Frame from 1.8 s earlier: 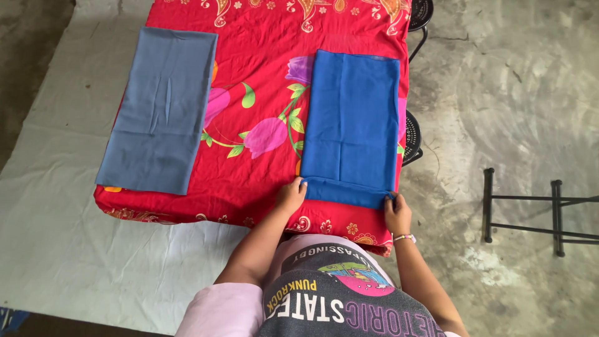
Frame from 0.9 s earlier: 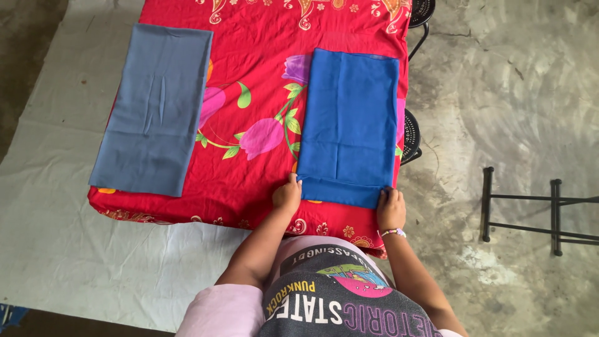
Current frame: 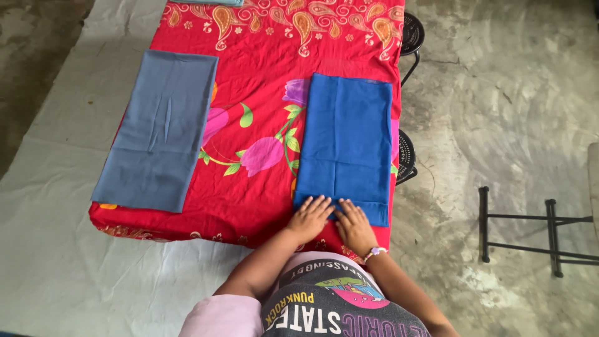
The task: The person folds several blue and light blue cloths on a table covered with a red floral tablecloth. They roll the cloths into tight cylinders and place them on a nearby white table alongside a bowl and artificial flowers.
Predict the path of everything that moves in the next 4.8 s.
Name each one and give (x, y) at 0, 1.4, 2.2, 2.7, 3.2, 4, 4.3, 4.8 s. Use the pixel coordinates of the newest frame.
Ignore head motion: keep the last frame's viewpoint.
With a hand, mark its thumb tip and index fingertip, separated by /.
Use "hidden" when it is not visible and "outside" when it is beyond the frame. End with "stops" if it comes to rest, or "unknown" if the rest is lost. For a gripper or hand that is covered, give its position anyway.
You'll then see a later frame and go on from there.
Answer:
left hand: (327, 219)/(334, 203) (320, 213)/(328, 199) (309, 209)/(321, 197) (308, 211)/(319, 199) (306, 211)/(311, 206) (306, 194)/(305, 190) (305, 187)/(302, 186) (304, 184)/(299, 184)
right hand: (336, 221)/(335, 209) (341, 216)/(342, 207) (371, 225)/(359, 204) (370, 227)/(359, 207) (371, 225)/(363, 213) (381, 207)/(380, 202) (381, 202)/(381, 198) (381, 198)/(383, 195)

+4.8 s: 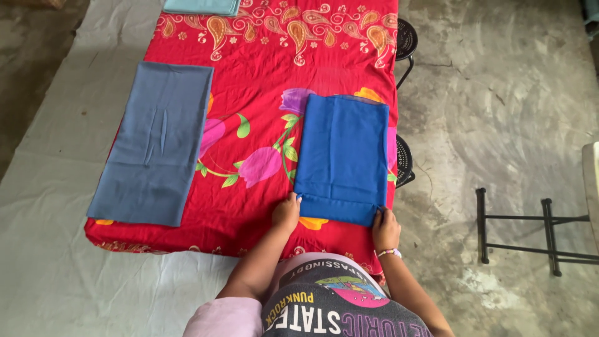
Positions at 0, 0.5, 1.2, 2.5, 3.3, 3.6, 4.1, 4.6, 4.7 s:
royal blue cloth: (343, 159) (344, 159) (343, 160) (340, 164) (344, 168) (344, 171) stops
left hand: (301, 198)/(295, 198) (301, 198)/(295, 196) (314, 202)/(314, 182) (316, 214)/(325, 199) (305, 214)/(317, 202) (304, 215)/(317, 205) (302, 219)/(311, 211) (302, 219)/(307, 212) (302, 217)/(305, 209)
right hand: (378, 211)/(381, 208) (378, 209)/(380, 204) (368, 210)/(374, 195) (339, 221)/(339, 205) (374, 230)/(362, 209) (373, 234)/(363, 214) (372, 237)/(360, 220) (374, 232)/(365, 223) (375, 229)/(370, 221)

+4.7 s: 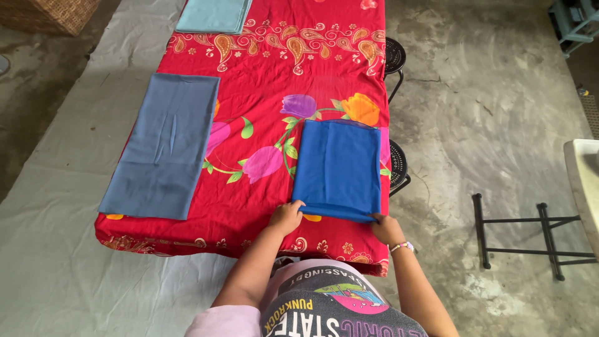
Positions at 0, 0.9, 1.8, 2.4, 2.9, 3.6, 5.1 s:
royal blue cloth: (339, 170) (338, 170) (339, 167) (338, 172) (338, 172) (339, 177) (337, 185)
left hand: (301, 212)/(305, 204) (300, 194)/(294, 193) (325, 208)/(329, 189) (328, 220)/(334, 200) (333, 219)/(340, 198) (310, 212)/(323, 201) (303, 216)/(310, 212)
right hand: (373, 223)/(368, 216) (374, 209)/(376, 207) (353, 208)/(353, 192) (338, 221)/(339, 200) (342, 219)/(340, 202) (362, 226)/(348, 209) (360, 227)/(356, 219)

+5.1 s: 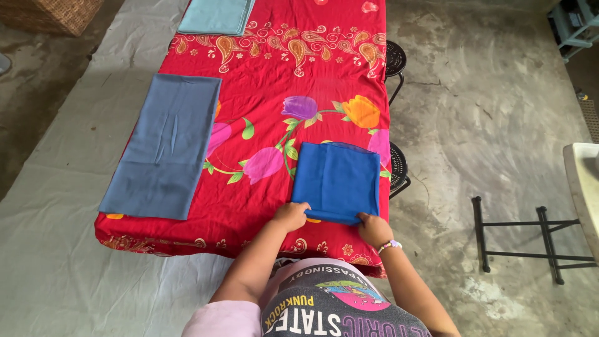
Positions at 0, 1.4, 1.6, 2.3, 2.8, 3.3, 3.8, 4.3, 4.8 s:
left hand: (304, 213)/(310, 209) (299, 187)/(293, 189) (299, 187)/(293, 187) (303, 187)/(295, 177) (331, 217)/(335, 196) (330, 216)/(333, 197) (319, 206)/(329, 195) (313, 205)/(323, 197) (309, 207)/(317, 203)
right hand: (360, 224)/(356, 217) (370, 198)/(377, 199) (370, 196)/(376, 195) (374, 197)/(385, 190) (339, 215)/(341, 193) (348, 218)/(340, 200) (352, 217)/(342, 201) (354, 219)/(342, 203) (355, 218)/(348, 211)

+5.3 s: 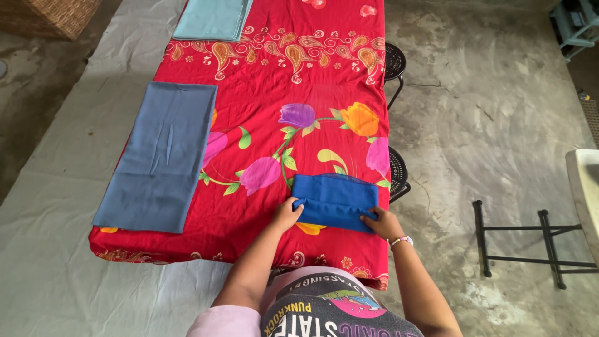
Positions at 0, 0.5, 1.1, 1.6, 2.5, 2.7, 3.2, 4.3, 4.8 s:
royal blue cloth: (335, 202) (337, 203) (336, 207) (334, 207) (330, 217) (329, 217) (334, 212) stops
left hand: (303, 204)/(301, 199) (302, 198)/(295, 194) (312, 232)/(325, 217) (312, 220)/(324, 208) (301, 225)/(308, 221) (298, 215)/(301, 209) (297, 198)/(292, 194) (333, 226)/(337, 205) (306, 209)/(305, 193)
right hand: (361, 218)/(366, 213) (371, 210)/(380, 207) (338, 237)/(339, 215) (353, 231)/(341, 212) (352, 233)/(346, 226) (358, 228)/(355, 220) (370, 210)/(373, 207) (340, 220)/(339, 201) (357, 214)/(363, 200)

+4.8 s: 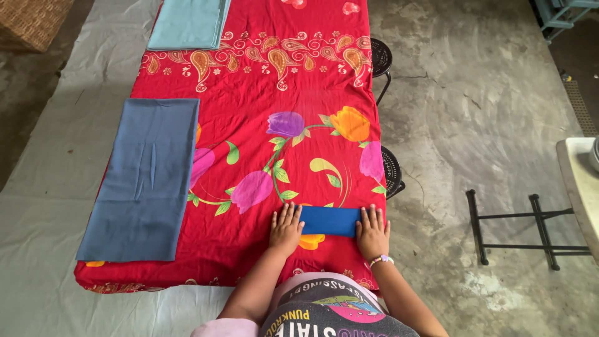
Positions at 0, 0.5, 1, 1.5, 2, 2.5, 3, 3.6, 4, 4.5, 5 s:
royal blue cloth: (330, 221) (333, 217) (337, 227) (356, 256) (448, 289) (529, 321) (569, 271) outside outside outside outside
left hand: (304, 221)/(301, 204) (303, 214)/(287, 206) (305, 220)/(295, 213) (327, 233)/(320, 218) (415, 255)/(412, 237) (493, 273)/(499, 259) (544, 224)/(555, 218) (589, 184)/outside outside outside outside
right hand: (357, 221)/(362, 206) (364, 215)/(379, 221) (367, 232)/(375, 229) (390, 273)/(396, 268) (482, 320)/(488, 313) outside (592, 310)/(597, 307) outside outside outside outside

